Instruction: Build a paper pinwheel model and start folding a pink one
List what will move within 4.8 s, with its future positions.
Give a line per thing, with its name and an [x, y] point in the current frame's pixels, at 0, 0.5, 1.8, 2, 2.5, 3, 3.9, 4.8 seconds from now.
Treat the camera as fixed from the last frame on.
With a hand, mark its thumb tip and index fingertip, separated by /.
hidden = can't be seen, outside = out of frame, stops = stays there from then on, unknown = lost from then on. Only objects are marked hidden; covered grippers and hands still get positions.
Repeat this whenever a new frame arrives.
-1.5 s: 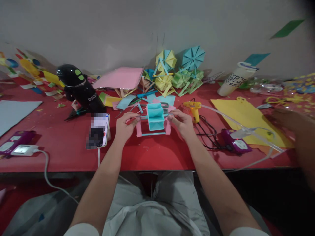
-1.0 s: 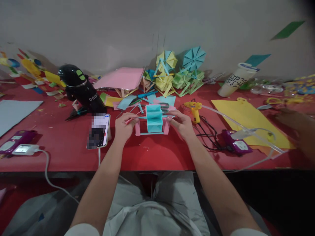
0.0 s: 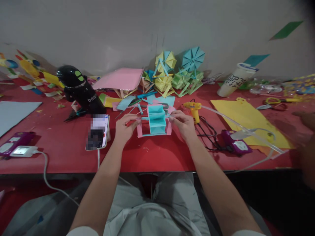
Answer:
teal and pink paper pinwheel model: [157, 121] [155, 122] [153, 122] [153, 122] [159, 114] [152, 18] [179, 34] [215, 13]
left hand: [141, 121]/[140, 120] [138, 120]/[138, 121] [137, 120]/[137, 122] [137, 121]/[137, 123] [133, 118]/[131, 109] [136, 119]/[137, 113] [133, 97]/[131, 98] [138, 100]/[135, 101]
right hand: [169, 119]/[170, 119] [168, 120]/[169, 120] [166, 121]/[167, 122] [167, 121]/[166, 122] [175, 113]/[174, 114] [170, 26]/[169, 35] [192, 33]/[192, 39] [230, 23]/[228, 26]

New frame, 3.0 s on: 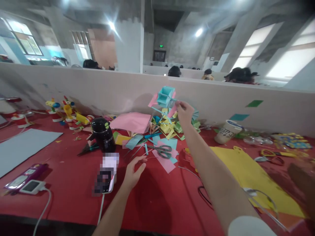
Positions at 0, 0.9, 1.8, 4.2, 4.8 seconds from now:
teal and pink paper pinwheel model: [165, 99] [181, 100] [205, 94] [210, 134] [210, 134]
left hand: [145, 163]/[146, 157] [144, 141]/[142, 140] [148, 144]/[145, 143] [143, 140]/[143, 132] [144, 140]/[144, 132]
right hand: [176, 101]/[175, 103] [190, 100]/[190, 102] [216, 100]/[215, 101] [146, 128]/[147, 126] [147, 127]/[148, 126]

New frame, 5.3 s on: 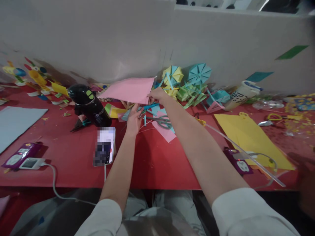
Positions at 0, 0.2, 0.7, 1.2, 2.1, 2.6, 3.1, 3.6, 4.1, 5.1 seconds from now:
pink paper stack: [130, 90] [132, 91] [134, 92] [135, 91] [134, 91] [133, 91] [136, 88] [187, 72] [145, 82] [130, 90]
left hand: [141, 112]/[139, 103] [140, 111]/[138, 104] [142, 111]/[138, 105] [148, 108]/[143, 103] [147, 106]/[144, 103] [146, 105]/[144, 103] [139, 105]/[135, 103] [140, 106]/[136, 102] [132, 102]/[137, 104] [134, 100]/[133, 101]
right hand: [147, 97]/[149, 96] [150, 99]/[151, 99] [151, 101]/[153, 101] [151, 102]/[153, 99] [150, 99]/[150, 100] [149, 97]/[153, 89] [155, 95]/[156, 93] [209, 84]/[211, 80] [164, 95]/[166, 89] [173, 74]/[174, 76]

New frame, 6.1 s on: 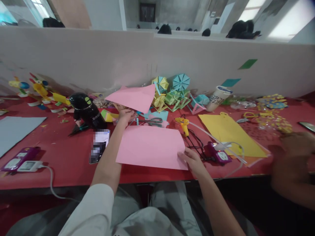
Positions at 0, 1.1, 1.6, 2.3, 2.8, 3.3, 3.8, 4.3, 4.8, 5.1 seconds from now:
pink paper sheet: [153, 147] hidden [156, 140] [154, 130] [144, 137] [151, 141] [156, 148] stops
left hand: [134, 111]/[132, 109] [132, 127]/[131, 123] [134, 129]/[130, 123] [135, 131]/[134, 128] [141, 132]/[138, 127] [146, 133]/[145, 134] [144, 134]/[142, 129] [142, 131]/[141, 128] stops

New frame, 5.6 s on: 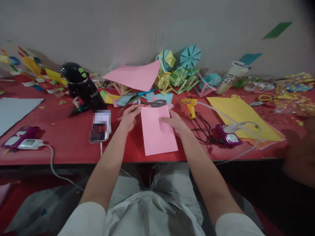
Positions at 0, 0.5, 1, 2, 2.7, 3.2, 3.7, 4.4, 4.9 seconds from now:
right hand: [159, 119]/[159, 112] [159, 119]/[159, 110] [159, 119]/[159, 110] [160, 118]/[160, 113] [164, 110]/[164, 112] [165, 109]/[165, 109] [166, 109]/[167, 109] [162, 110]/[163, 113] [162, 111]/[163, 114]

